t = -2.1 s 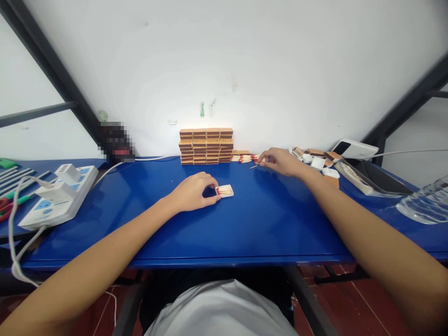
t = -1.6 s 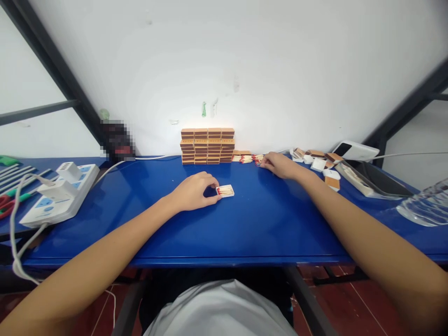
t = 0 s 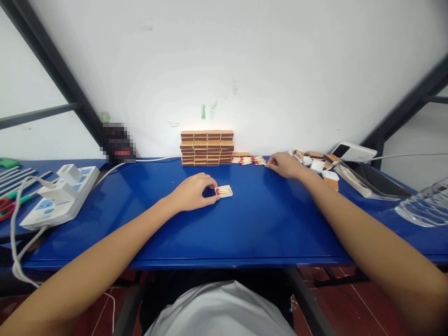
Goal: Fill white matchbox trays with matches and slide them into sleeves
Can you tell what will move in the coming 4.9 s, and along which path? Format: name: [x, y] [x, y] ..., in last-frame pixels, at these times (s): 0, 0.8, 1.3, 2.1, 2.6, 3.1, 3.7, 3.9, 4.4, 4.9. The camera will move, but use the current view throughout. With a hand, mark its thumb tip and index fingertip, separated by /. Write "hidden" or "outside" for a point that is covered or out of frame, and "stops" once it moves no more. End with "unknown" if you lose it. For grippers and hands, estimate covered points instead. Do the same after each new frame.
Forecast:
red-tipped match: hidden hidden hidden [258, 166] [225, 185] [226, 189] hidden hidden hidden hidden
right hand: [266, 165]/[269, 168] [266, 164]/[265, 165] [267, 164]/[267, 167] [260, 166]/[264, 169] [231, 183]/[234, 186] [231, 187]/[231, 188] [242, 172]/[241, 174] [260, 165]/[258, 166] [262, 165]/[260, 167] [261, 166]/[262, 168]

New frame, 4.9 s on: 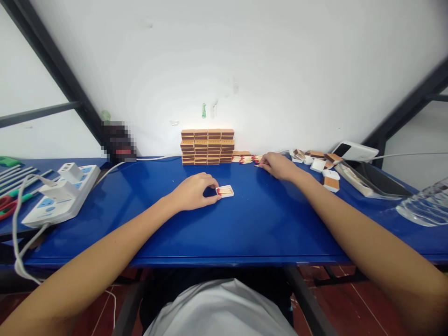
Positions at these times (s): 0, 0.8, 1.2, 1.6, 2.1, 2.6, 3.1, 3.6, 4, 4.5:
white matchbox tray: [225, 191] [224, 191] [223, 192] [224, 191] [224, 192] [225, 193] [225, 192] [223, 189] [223, 190] [219, 177]
red-tipped match: [259, 165] [224, 190] [223, 191] [225, 190] [224, 191] hidden hidden hidden hidden hidden
left hand: [221, 196]/[219, 192] [220, 196]/[217, 192] [220, 196]/[217, 193] [220, 196]/[217, 193] [220, 198]/[217, 194] [221, 198]/[220, 191] [221, 198]/[220, 192] [219, 195]/[218, 190] [219, 196]/[218, 190] [215, 184]/[212, 180]
right hand: [261, 165]/[262, 167] [229, 188]/[229, 191] [229, 189]/[229, 193] [231, 187]/[232, 190] [225, 192]/[230, 191] [248, 164]/[251, 168] [284, 145]/[285, 148] [247, 152]/[253, 154] [245, 150]/[254, 152] [245, 157]/[254, 164]

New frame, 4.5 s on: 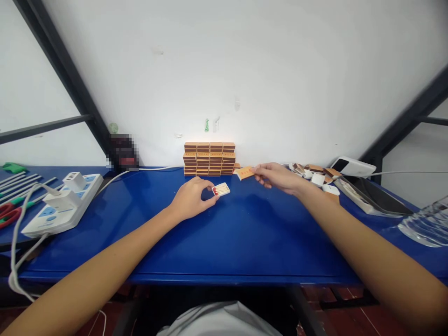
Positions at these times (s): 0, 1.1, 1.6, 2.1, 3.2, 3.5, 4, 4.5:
orange matchbox sleeve: [245, 173] [238, 183] [238, 182] [234, 185] [197, 155] [191, 150] stops
left hand: [217, 197]/[214, 192] [219, 194]/[218, 187] [218, 193]/[217, 188] [220, 194]/[219, 187] [193, 162]/[189, 156] [187, 153]/[182, 148] [190, 164]/[179, 151] [210, 176]/[205, 171]
right hand: [246, 170]/[256, 177] [237, 183]/[247, 189] [240, 181]/[250, 187] [238, 180]/[244, 186] [234, 180]/[230, 177] [236, 178]/[235, 182] [236, 179]/[238, 186] [238, 185]/[241, 190]

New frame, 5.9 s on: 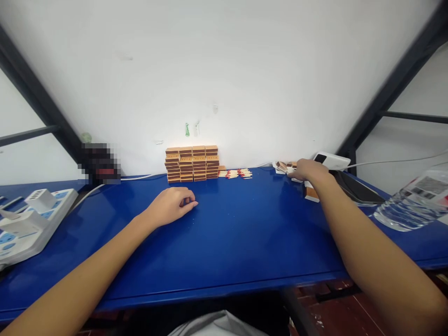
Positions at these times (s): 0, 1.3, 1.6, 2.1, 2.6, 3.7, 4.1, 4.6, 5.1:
red-tipped match: hidden [247, 179] [240, 183] [213, 213] hidden hidden hidden hidden hidden
red-tipped match: hidden hidden hidden hidden [232, 179] [231, 183] [211, 210] [212, 213] hidden
left hand: [196, 203]/[194, 204] [209, 220]/[205, 211] stops

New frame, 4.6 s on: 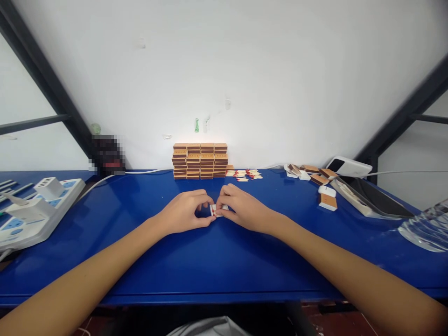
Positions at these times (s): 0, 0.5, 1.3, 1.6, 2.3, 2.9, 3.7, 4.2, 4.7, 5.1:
red-tipped match: hidden hidden [242, 182] [237, 184] [241, 182] [241, 181] [218, 203] hidden hidden hidden
right hand: [219, 211]/[219, 212] [235, 188]/[235, 190] [245, 181]/[246, 185] [240, 184]/[242, 188] [241, 181]/[240, 181] [244, 180]/[243, 182] [224, 197]/[226, 201] [243, 180]/[238, 180] [245, 179]/[241, 179] [242, 181]/[243, 184]

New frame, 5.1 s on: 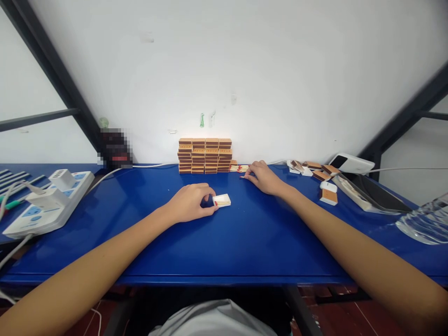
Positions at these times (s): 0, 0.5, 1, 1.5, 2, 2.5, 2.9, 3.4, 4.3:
red-tipped match: [244, 177] [230, 192] [231, 192] [231, 191] [220, 200] hidden hidden hidden hidden
red-tipped match: hidden hidden hidden hidden hidden hidden [259, 176] [257, 178] [222, 201]
right hand: [245, 176]/[246, 179] [233, 190]/[232, 189] [233, 191]/[236, 194] [233, 190]/[236, 193] [225, 195]/[226, 197] [264, 173]/[264, 176] [262, 174]/[263, 178] [260, 177]/[263, 181] [228, 199]/[228, 203]

